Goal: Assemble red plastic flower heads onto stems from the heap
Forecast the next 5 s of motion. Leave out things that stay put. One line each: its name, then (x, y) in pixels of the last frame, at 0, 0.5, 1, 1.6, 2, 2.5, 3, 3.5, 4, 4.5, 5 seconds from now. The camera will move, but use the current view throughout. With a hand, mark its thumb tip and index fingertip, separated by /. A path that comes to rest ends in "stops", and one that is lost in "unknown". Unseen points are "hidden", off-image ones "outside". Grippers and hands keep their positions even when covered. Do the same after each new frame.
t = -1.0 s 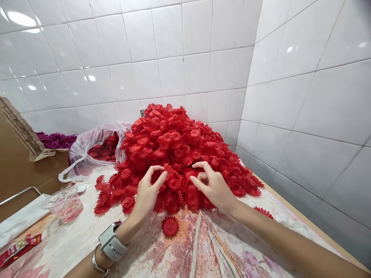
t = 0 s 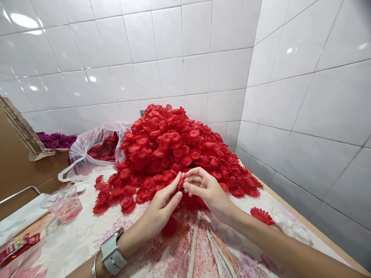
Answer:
stack of red plastic flower heads: (181, 182) (182, 183) (184, 189) (172, 181) (175, 182) (177, 183) (171, 178) (181, 185) stops
left hand: (183, 193)/(182, 173) (182, 193)/(186, 175) (187, 196)/(190, 181) (166, 175)/(169, 172) (172, 183)/(173, 173) (172, 182)/(176, 177) (168, 181)/(171, 177) (177, 191)/(181, 184) (177, 188)/(182, 185) (178, 189)/(183, 186) (181, 192)/(181, 189)
right hand: (183, 185)/(188, 179) (182, 185)/(187, 179) (185, 194)/(187, 180) (195, 183)/(194, 172) (181, 186)/(190, 193) (192, 207)/(205, 208) (195, 170)/(202, 189) (182, 184)/(183, 191) (182, 183)/(183, 188) (182, 185)/(185, 189) (180, 188)/(184, 189)

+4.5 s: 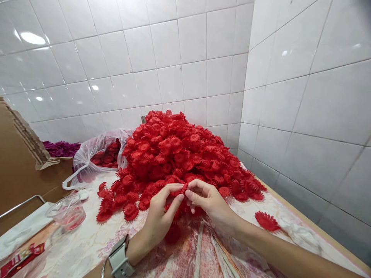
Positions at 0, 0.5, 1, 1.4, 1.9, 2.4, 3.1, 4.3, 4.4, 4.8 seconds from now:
stack of red plastic flower heads: (184, 190) (183, 191) (185, 193) (183, 192) (185, 191) (183, 188) (185, 190) (177, 197) (176, 217) outside
left hand: (181, 195)/(185, 192) (183, 197)/(184, 194) (179, 197)/(182, 200) (175, 195)/(180, 197) (181, 198)/(182, 197) (183, 194)/(181, 186) (183, 196)/(186, 192) (176, 200)/(178, 205) (174, 213)/(178, 222) outside
right hand: (184, 191)/(187, 194) (182, 194)/(186, 195) (184, 196)/(187, 202) (184, 188)/(185, 200) (186, 190)/(187, 198) (186, 192)/(196, 189) (185, 191)/(196, 188) (171, 220)/(181, 187) (171, 227)/(176, 198) outside/(167, 277)

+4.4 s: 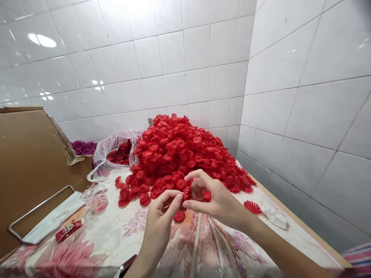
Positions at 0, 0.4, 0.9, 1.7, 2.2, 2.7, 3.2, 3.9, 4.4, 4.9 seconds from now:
stack of red plastic flower heads: (184, 198) (185, 243) (152, 206) (197, 221) (199, 226) (197, 232) (201, 230) (200, 223) stops
red plastic flower head: hidden hidden hidden hidden hidden hidden hidden (188, 223) (165, 217) (161, 215)
left hand: (184, 195)/(186, 202) (197, 247)/(191, 257) (153, 206)/(155, 215) (197, 227)/(202, 224) (196, 227)/(200, 224) (192, 231)/(198, 227) (180, 227)/(184, 229) (186, 221)/(189, 226) (165, 223)/(167, 225) (182, 223)/(184, 229)
right hand: (181, 204)/(185, 186) (184, 253)/(181, 229) (244, 198)/(247, 196) (198, 220)/(200, 212) (203, 221)/(207, 216) (202, 232)/(202, 220) (215, 223)/(217, 223) (198, 224)/(199, 217) (230, 207)/(234, 202) (209, 227)/(198, 227)

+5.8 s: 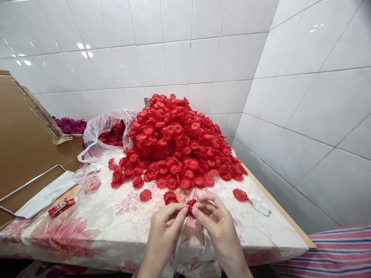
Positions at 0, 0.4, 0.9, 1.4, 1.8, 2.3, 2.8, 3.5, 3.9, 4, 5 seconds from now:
red plastic flower head: hidden hidden hidden hidden hidden hidden hidden hidden (221, 189) (227, 171) hidden
left hand: (187, 209)/(191, 214) (185, 206)/(187, 214) (190, 210)/(188, 212) (195, 216)/(198, 215) (191, 215)/(193, 212) (196, 217)/(196, 222) (193, 219)/(196, 221) (194, 222)/(195, 224) (135, 190)/(136, 193) (126, 184)/(126, 183) (184, 213)/(185, 202)
right hand: (193, 207)/(199, 202) (200, 205)/(204, 200) (195, 208)/(199, 201) (199, 207)/(202, 206) (206, 211)/(199, 197) (199, 216)/(204, 207) (199, 216)/(203, 212) (199, 221)/(201, 213) (230, 195)/(235, 189) (232, 176)/(231, 168) (199, 206)/(196, 198)

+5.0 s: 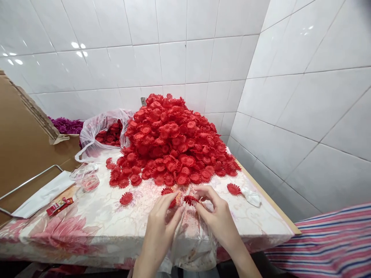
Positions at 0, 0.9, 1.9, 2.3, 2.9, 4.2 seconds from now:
stack of red plastic flower heads: (190, 200) (198, 211) (195, 219) (188, 213) (177, 206) (195, 196)
left hand: (181, 207)/(182, 197) (192, 213)/(196, 213) (188, 219)/(192, 228) (183, 216)/(186, 226) (181, 216)/(183, 217) (161, 193)/(158, 192)
right hand: (195, 201)/(192, 193) (208, 205)/(203, 202) (197, 226)/(205, 216) (188, 220)/(197, 212) (179, 212)/(189, 208) (195, 198)/(199, 191)

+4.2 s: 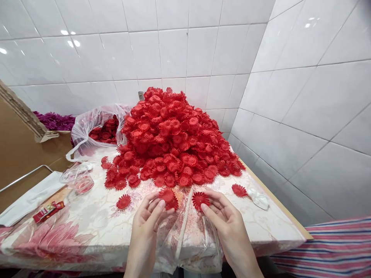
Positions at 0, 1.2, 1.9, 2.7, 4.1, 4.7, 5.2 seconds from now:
stack of red plastic flower heads: (201, 201) (196, 211) (196, 216) (191, 222) (196, 223) (198, 228) (198, 223)
red plastic flower head: (167, 198) (147, 189) stops
left hand: (162, 198)/(158, 195) (197, 226)/(196, 212) (187, 223)/(194, 220) (182, 230)/(193, 228) (198, 230)/(197, 238) (202, 224)/(198, 236) (199, 219)/(194, 231)
right hand: (200, 203)/(203, 194) (202, 206)/(201, 204) (206, 225)/(212, 223) (199, 227)/(208, 225) (204, 230)/(208, 224) (202, 229)/(202, 229) (204, 223)/(209, 224)

